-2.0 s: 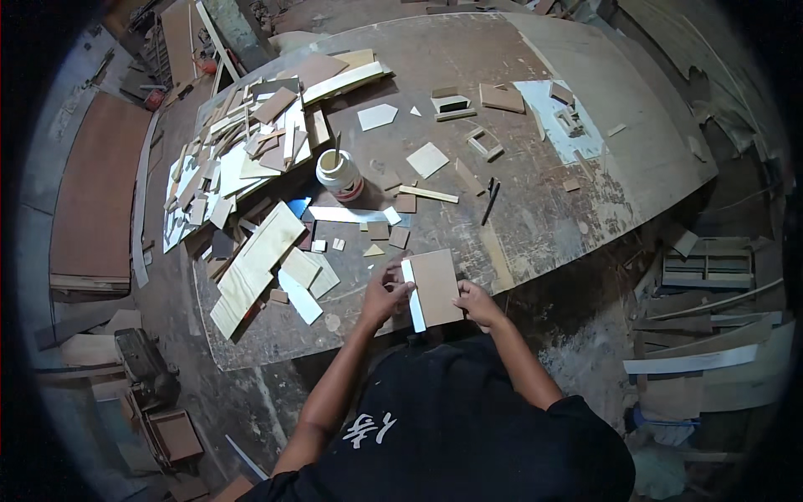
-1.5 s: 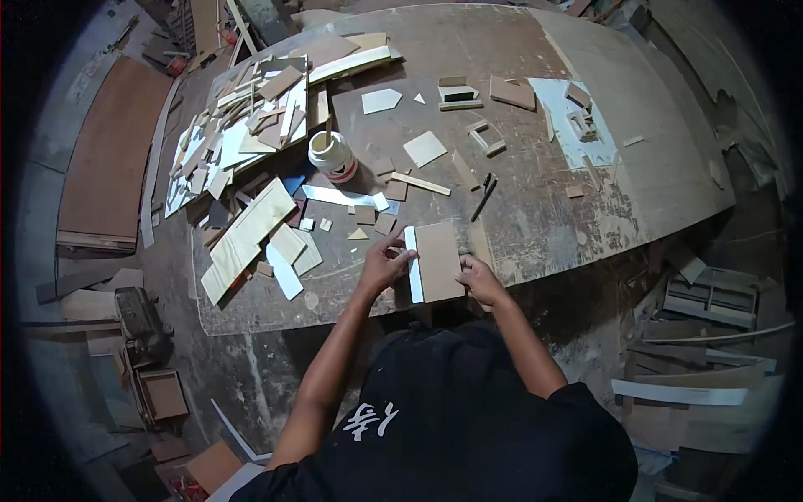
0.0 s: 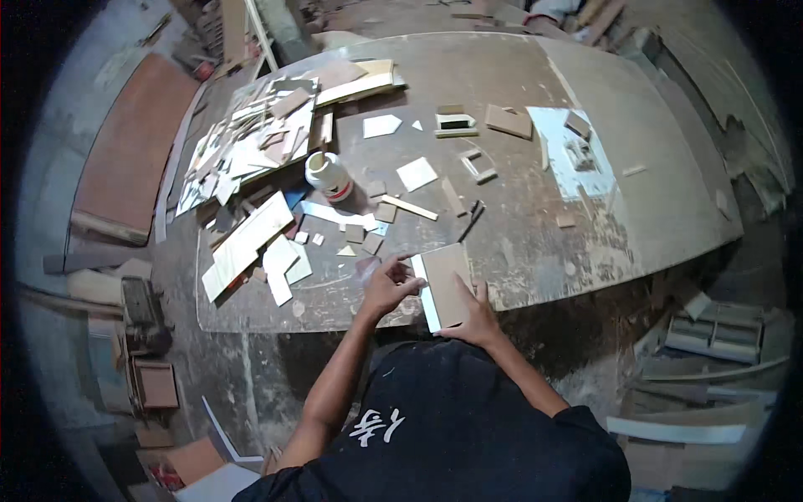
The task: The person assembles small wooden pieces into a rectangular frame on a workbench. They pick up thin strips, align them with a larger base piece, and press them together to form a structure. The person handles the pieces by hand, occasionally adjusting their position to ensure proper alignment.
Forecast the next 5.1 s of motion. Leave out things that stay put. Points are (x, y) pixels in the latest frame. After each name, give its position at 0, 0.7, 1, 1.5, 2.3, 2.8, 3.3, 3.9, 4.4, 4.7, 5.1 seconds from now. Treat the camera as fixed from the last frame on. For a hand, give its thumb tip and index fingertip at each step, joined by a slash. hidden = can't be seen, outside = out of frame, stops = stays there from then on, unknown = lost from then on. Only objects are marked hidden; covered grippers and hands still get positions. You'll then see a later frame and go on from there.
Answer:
brown rectangular panel with white edge strip: (444, 287) (413, 291) (412, 294) (450, 295) (448, 286) (451, 284) (448, 279) (446, 278) (447, 279) (445, 279) (438, 280)
left hand: (422, 282)/(415, 256) (376, 288)/(375, 271) (376, 290)/(374, 280) (419, 288)/(419, 278) (420, 288)/(414, 283) (420, 279)/(416, 276) (421, 289)/(421, 276) (414, 297)/(412, 291) (414, 295)/(412, 292) (412, 298)/(414, 274) (307, 295)/(295, 276)
right hand: (440, 337)/(457, 274) (431, 337)/(417, 273) (433, 337)/(417, 276) (458, 339)/(458, 284) (468, 314)/(457, 278) (464, 325)/(468, 307) (472, 309)/(471, 298) (475, 307)/(474, 293) (475, 306)/(475, 294) (478, 310)/(476, 285) (458, 290)/(459, 262)

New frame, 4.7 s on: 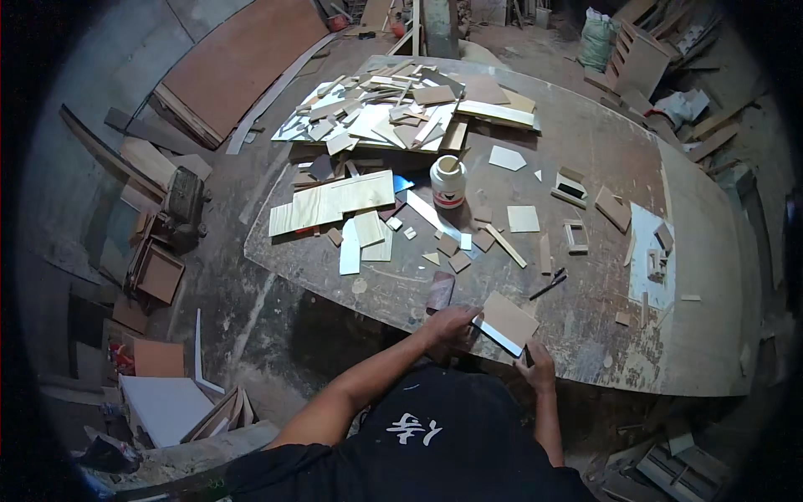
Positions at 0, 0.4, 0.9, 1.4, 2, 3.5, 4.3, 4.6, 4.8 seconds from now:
long notched pale plywood board: (333, 201) (333, 201) (346, 206) (326, 216) (296, 121) (332, 116) stops
hand saw with orange handle: (401, 183) (401, 183) (401, 183) (401, 183) (401, 183) (363, 196) (355, 193) (348, 188) (354, 187)
left hand: (469, 326)/(483, 306) (376, 277)/(374, 254) (302, 247)/(299, 205) (276, 250)/(274, 210) (275, 174)/(256, 150) (325, 221)/(314, 209) (316, 217)/(312, 210) (313, 203)/(307, 202) (314, 205)/(309, 201)
right hand: (518, 362)/(528, 340) (515, 338)/(529, 315) (444, 309)/(452, 289) (420, 302)/(428, 281) (416, 296)/(422, 274) (409, 290)/(412, 286) (403, 302)/(408, 299) (394, 295)/(400, 291) (400, 299)/(406, 296)

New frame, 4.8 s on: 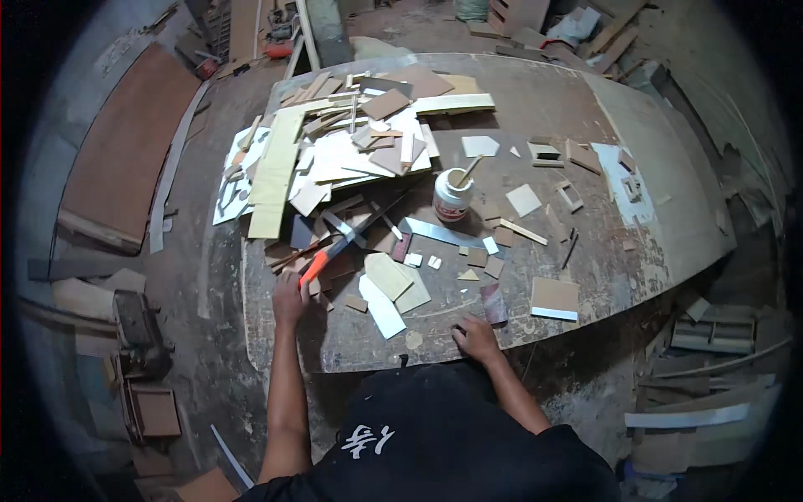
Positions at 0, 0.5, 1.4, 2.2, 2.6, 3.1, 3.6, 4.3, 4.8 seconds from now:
thin pale wooden strip: (523, 231) (523, 231) (518, 229) (563, 289) (556, 286) (551, 285) (553, 284) (544, 282) (542, 281)
left hand: (309, 282)/(300, 280) (325, 301)/(316, 297) (392, 336)/(388, 323) (521, 290)/(520, 278) (527, 288)/(523, 275) (521, 287)/(518, 277) (522, 284)/(519, 278) (511, 278)/(507, 276) (514, 278)/(510, 274)
right hand: (453, 330)/(456, 324) (469, 347)/(471, 343) (529, 240)/(528, 231) (568, 298)/(564, 287) (564, 294)/(568, 276) (563, 297)/(566, 286) (564, 294)/(565, 285) (558, 289)/(559, 284) (556, 284)/(558, 280)

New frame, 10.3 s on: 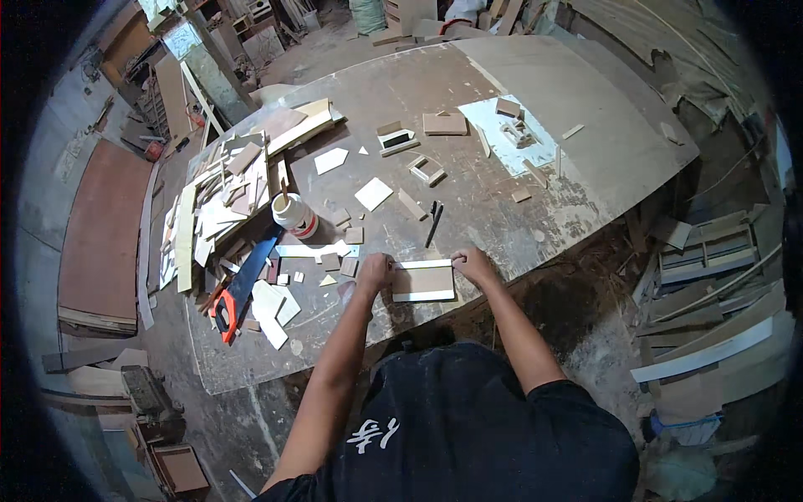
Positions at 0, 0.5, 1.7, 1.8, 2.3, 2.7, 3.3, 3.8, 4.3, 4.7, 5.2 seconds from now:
left hand: (392, 269)/(393, 263) (385, 272)/(384, 255) (417, 295)/(417, 291) (422, 293)/(422, 290) (412, 289)/(409, 285) (410, 290)/(410, 293) (398, 290)/(402, 300) (412, 292)/(416, 295) (404, 297)/(404, 302) (375, 286)/(373, 288) (392, 302)/(390, 296)
right hand: (455, 262)/(453, 258) (457, 262)/(458, 254) (451, 278)/(426, 286) (445, 278)/(417, 287) (443, 279)/(412, 285) (452, 278)/(416, 287) (460, 282)/(419, 290) (457, 286)/(415, 289) (441, 297)/(407, 292) (444, 292)/(406, 294) (433, 298)/(399, 301)

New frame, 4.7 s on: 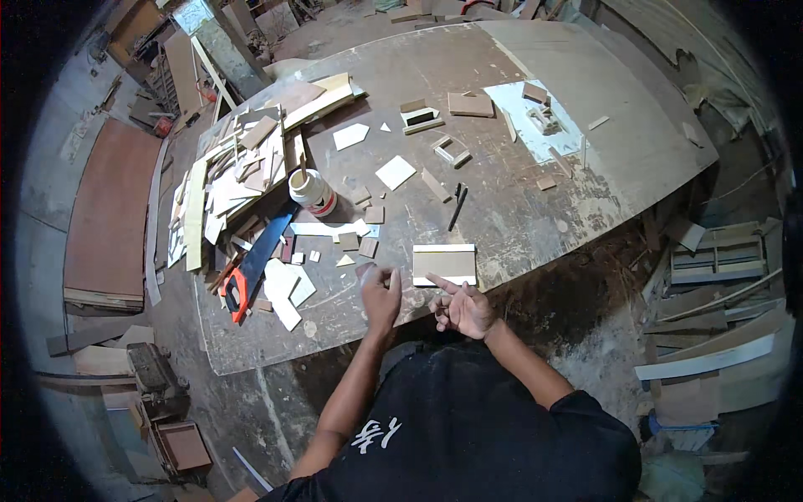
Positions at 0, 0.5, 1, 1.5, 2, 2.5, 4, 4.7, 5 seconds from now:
left hand: (396, 270)/(394, 271) (414, 287)/(413, 281) (411, 294)/(406, 290) (379, 280)/(372, 279) (383, 300)/(383, 292) (381, 293)/(376, 289) (359, 288)/(355, 283) (355, 286)/(352, 289) (349, 283)/(347, 290)
right hand: (470, 280)/(428, 279) (458, 285)/(421, 286) (431, 295)/(412, 293) (429, 292)/(407, 287) (412, 296)/(391, 295) (419, 295)/(396, 298) (442, 267)/(430, 263) (460, 258)/(448, 253) (462, 257)/(449, 253)

